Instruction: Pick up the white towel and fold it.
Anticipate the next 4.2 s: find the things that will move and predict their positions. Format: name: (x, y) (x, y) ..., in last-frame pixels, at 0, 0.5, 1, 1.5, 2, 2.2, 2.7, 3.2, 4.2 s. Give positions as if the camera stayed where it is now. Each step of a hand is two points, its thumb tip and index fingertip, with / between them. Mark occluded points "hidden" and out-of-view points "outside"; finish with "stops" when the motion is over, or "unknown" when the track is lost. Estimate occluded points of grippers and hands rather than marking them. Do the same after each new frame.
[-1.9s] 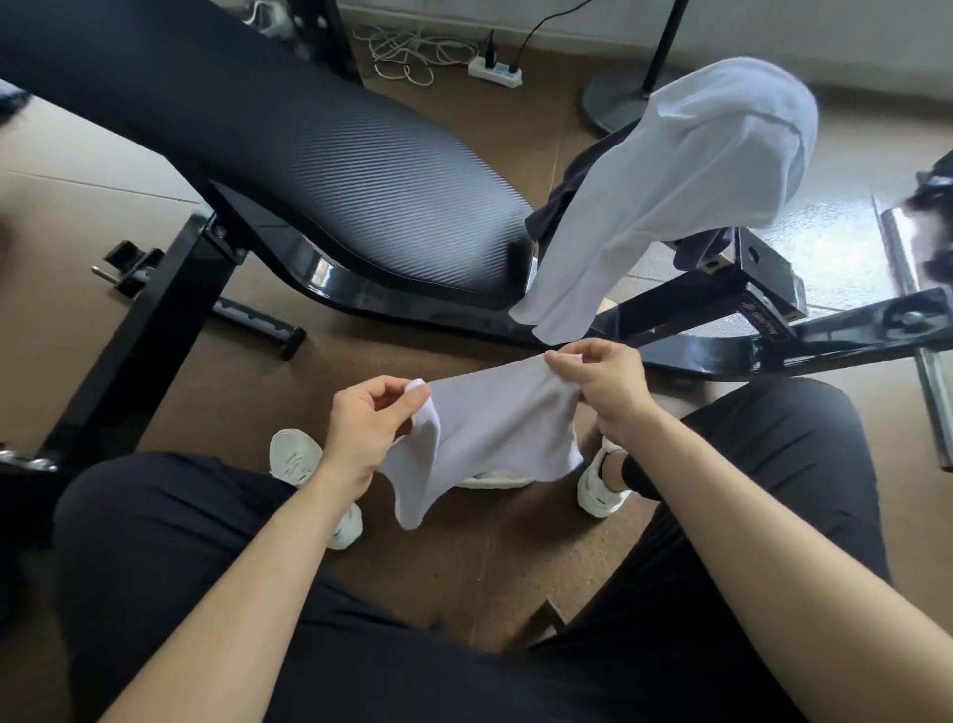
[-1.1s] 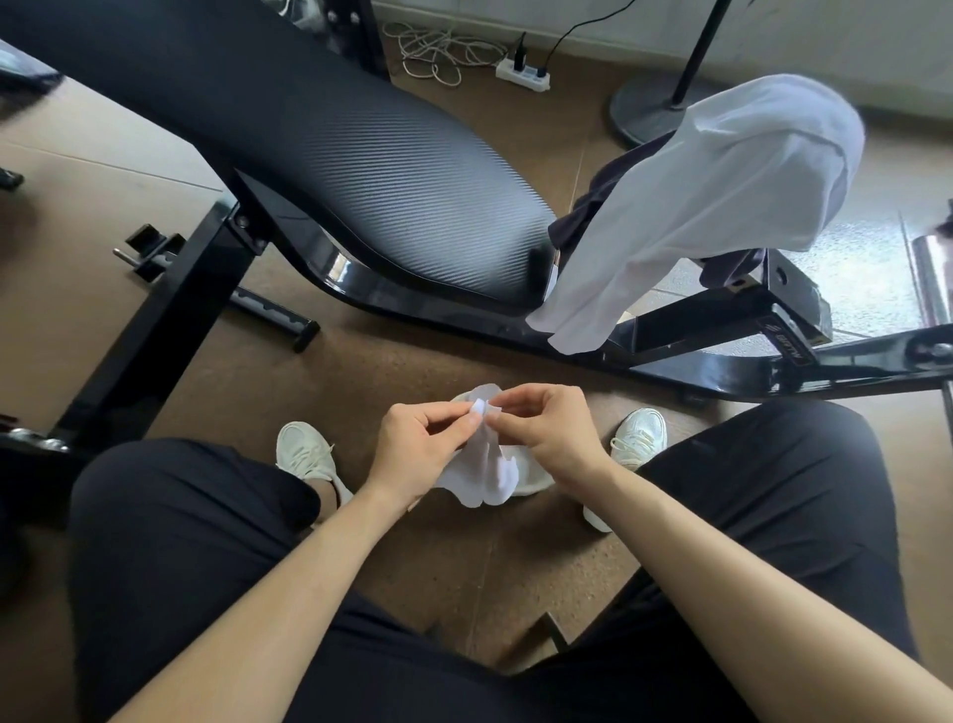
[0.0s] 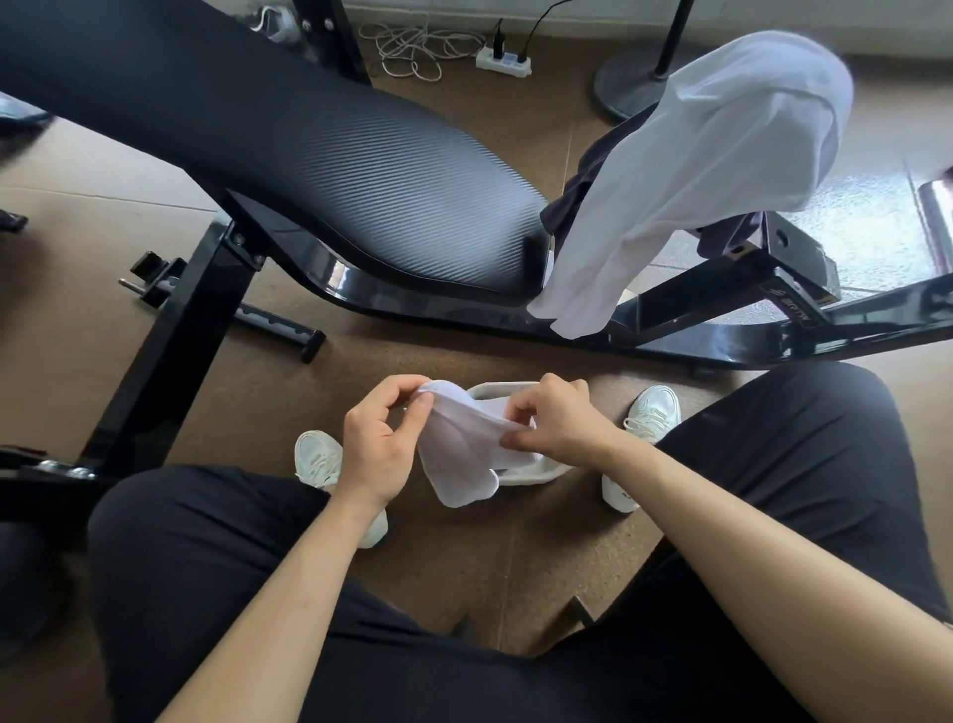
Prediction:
white towel: (462, 443) (458, 420) (466, 406) (481, 433) (487, 399) (489, 416) (476, 421) (468, 419) (498, 428)
left hand: (424, 393)/(431, 384) (352, 386)/(360, 374) (345, 378)/(353, 365) (354, 392)/(360, 388) (408, 389)/(411, 387) (447, 398)/(452, 390) (478, 408)/(459, 388) (442, 410)/(446, 393) (487, 416)/(483, 384)
right hand: (505, 434)/(517, 437) (574, 391)/(564, 367) (576, 364)/(582, 359) (579, 369)/(584, 368) (548, 364)/(544, 373) (518, 381)/(510, 387) (496, 427)/(458, 407) (506, 413)/(511, 353) (495, 400)/(492, 392)

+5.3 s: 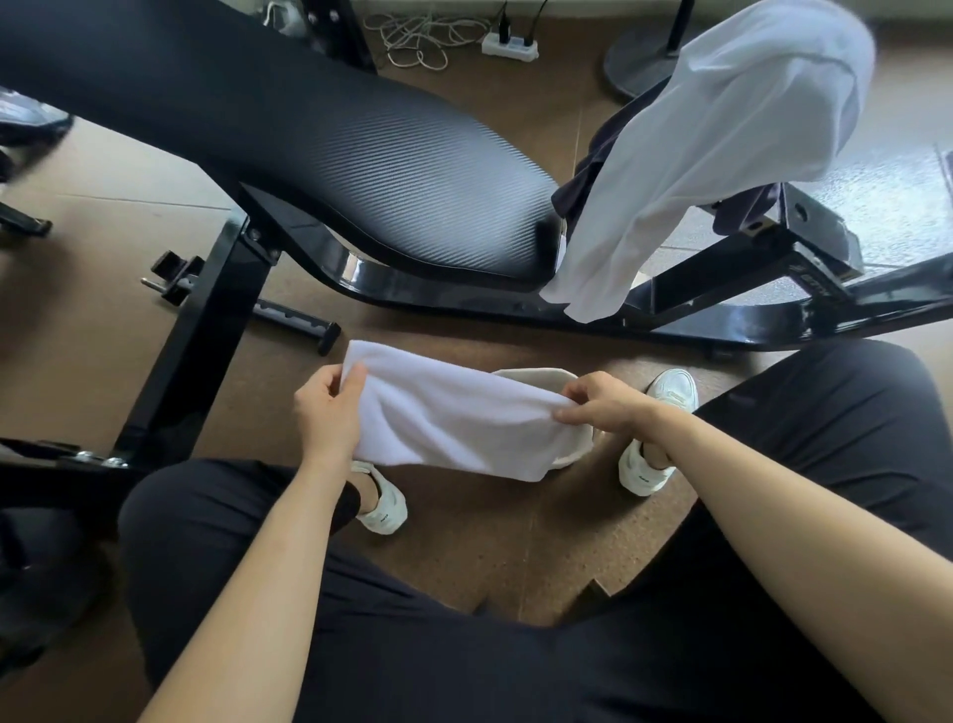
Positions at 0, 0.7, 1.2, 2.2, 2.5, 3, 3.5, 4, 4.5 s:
white towel: (459, 416) (488, 412) (491, 410) (467, 389) (472, 393) (486, 394) (479, 396) (467, 392) (512, 411)
left hand: (357, 367)/(361, 391) (444, 388)/(440, 390) (503, 404)/(475, 377) (411, 358)/(420, 361) (420, 360)/(414, 346) (469, 420)/(456, 354) (472, 414)/(452, 353) (462, 386)/(442, 348) (505, 411)/(486, 382)
right hand: (557, 414)/(564, 419) (528, 388)/(523, 374) (516, 402)/(491, 379) (506, 418)/(506, 319) (507, 432)/(493, 343) (512, 431)/(504, 338) (500, 423)/(491, 360) (494, 412)/(488, 359) (512, 446)/(510, 371)

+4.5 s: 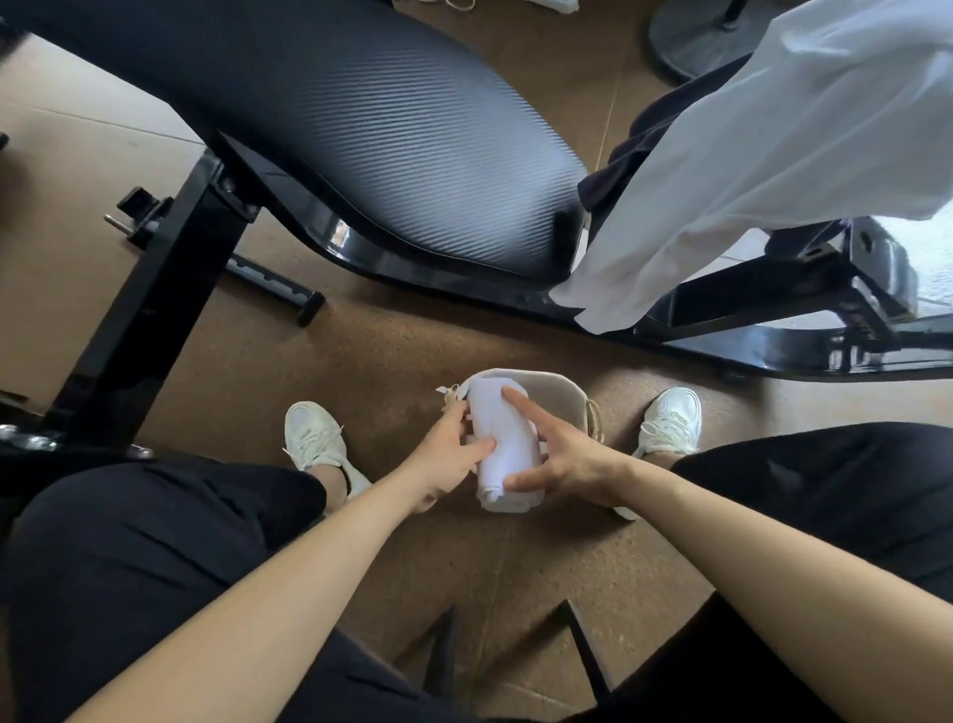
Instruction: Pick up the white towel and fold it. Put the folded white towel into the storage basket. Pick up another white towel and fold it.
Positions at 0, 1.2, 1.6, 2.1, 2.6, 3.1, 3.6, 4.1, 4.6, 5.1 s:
white towel: (503, 438) (518, 426) stops
white towel: (789, 142) (789, 142) (789, 142) (789, 142) (789, 142) (789, 142) (789, 142) (830, 124) (832, 144) (597, 350)
left hand: (496, 436)/(477, 396) (505, 447)/(506, 406) (510, 453)/(511, 413) (516, 435)/(507, 388) (515, 436)/(503, 388) (510, 402)/(501, 384) (607, 286)/(602, 272) (769, 216)/(747, 194) (718, 190)/(699, 205) (595, 267)/(587, 270)
right hand: (499, 484)/(506, 389) (510, 440)/(520, 389) (521, 446)/(527, 400) (514, 446)/(524, 396) (517, 443)/(525, 391) (566, 400)/(560, 405) (715, 262)/(722, 262) (842, 232)/outside (933, 181)/outside (768, 265)/(774, 288)

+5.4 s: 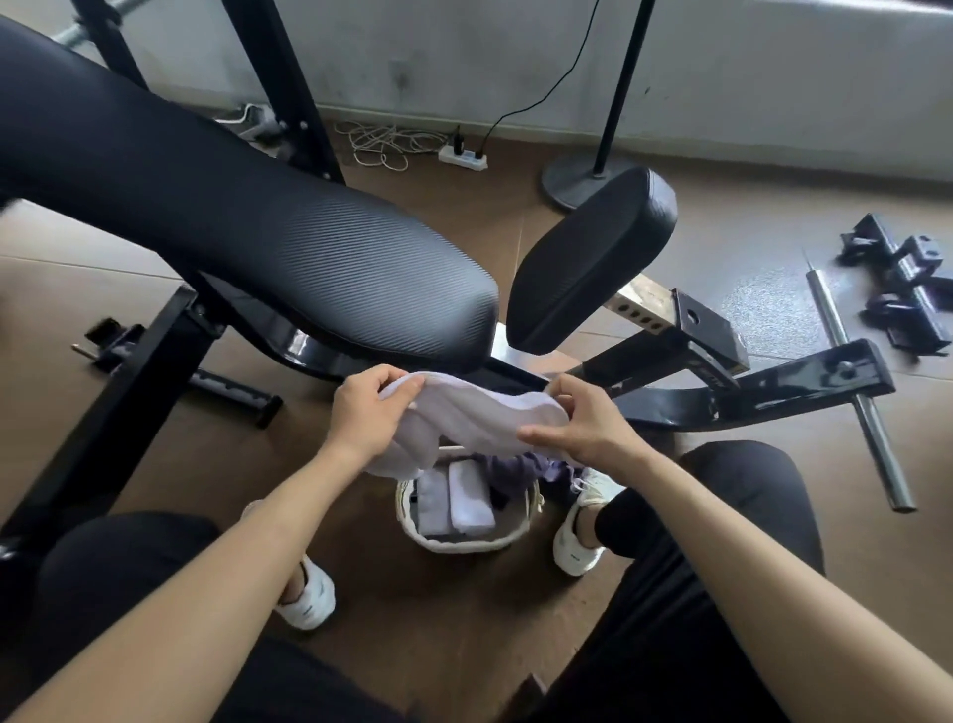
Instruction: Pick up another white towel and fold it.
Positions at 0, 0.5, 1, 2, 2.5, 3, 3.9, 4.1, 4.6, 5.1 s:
white towel: (462, 417) (441, 486) (429, 497) (451, 477) (447, 482) (452, 490) (434, 528) (438, 539) (421, 512) (389, 501)
left hand: (416, 377)/(414, 390) (347, 451)/(346, 462) (402, 480)/(400, 480) (355, 520)/(344, 532) (332, 508)/(324, 526) (364, 488)/(352, 489) (398, 495)/(407, 487) (401, 496)/(416, 487) (371, 475)/(383, 473) (266, 444)/(280, 443)
right hand: (517, 432)/(545, 416) (519, 451)/(524, 464) (427, 477)/(418, 435) (510, 426)/(515, 430) (537, 417)/(540, 423) (487, 447)/(487, 447) (407, 496)/(418, 494) (405, 495)/(423, 492) (436, 525)/(440, 522) (471, 506)/(473, 494)

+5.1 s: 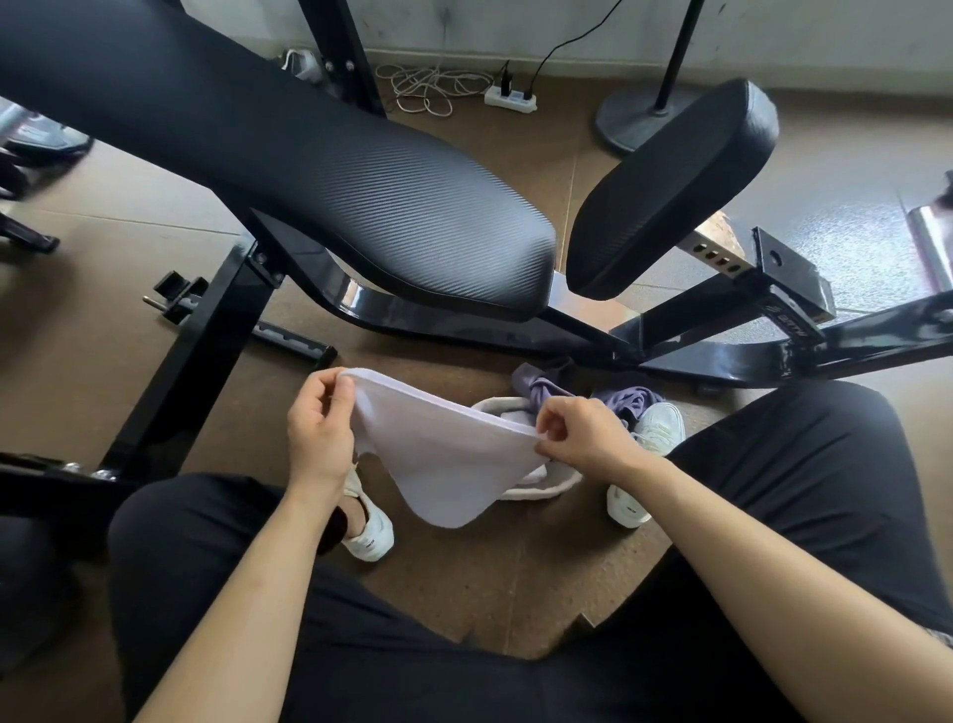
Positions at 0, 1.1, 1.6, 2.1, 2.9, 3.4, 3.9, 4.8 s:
white towel: (444, 447) (478, 417) (485, 426) (485, 436) (481, 430) (444, 441) (428, 437) (393, 431)
left hand: (342, 377)/(355, 377) (355, 395)/(365, 395) (379, 397)/(387, 401) (458, 412)/(463, 401) (457, 408)/(457, 404) (406, 415)/(412, 405) (366, 428)/(359, 401) (380, 369)/(376, 367)
right hand: (538, 446)/(540, 434) (578, 359)/(580, 364) (569, 358)/(570, 368) (498, 400)/(492, 415) (491, 413)/(481, 399) (478, 414)/(480, 403) (433, 390)/(434, 383) (423, 433)/(422, 413)

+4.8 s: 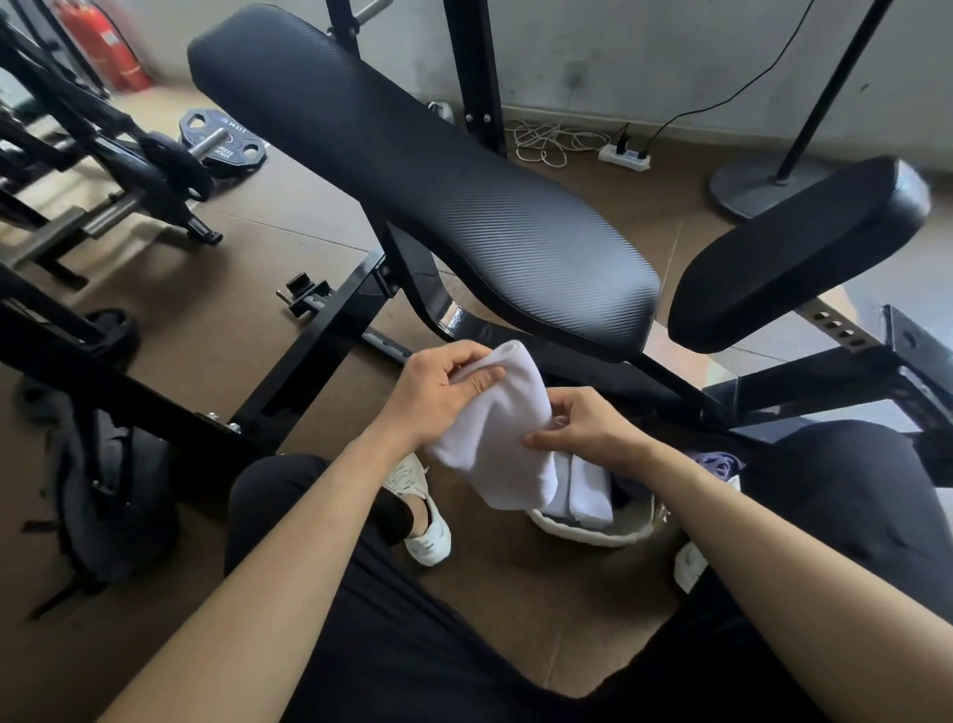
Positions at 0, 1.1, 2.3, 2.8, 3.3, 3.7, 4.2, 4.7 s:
white towel: (499, 429) (480, 423) (440, 416) (453, 418) (450, 424) (470, 430) (474, 427) (482, 434)
left hand: (504, 369)/(497, 369) (375, 375)/(368, 394) (407, 398)/(395, 395) (400, 402)/(403, 395) (397, 408)/(401, 405) (439, 429)/(423, 405) (445, 425)/(429, 383) (440, 430)/(426, 387)
right hand: (522, 438)/(522, 421) (571, 394)/(570, 398) (475, 450)/(474, 433) (508, 427)/(509, 411) (500, 449)/(508, 430) (529, 431)/(538, 427) (516, 448)/(509, 414) (513, 464)/(501, 399)

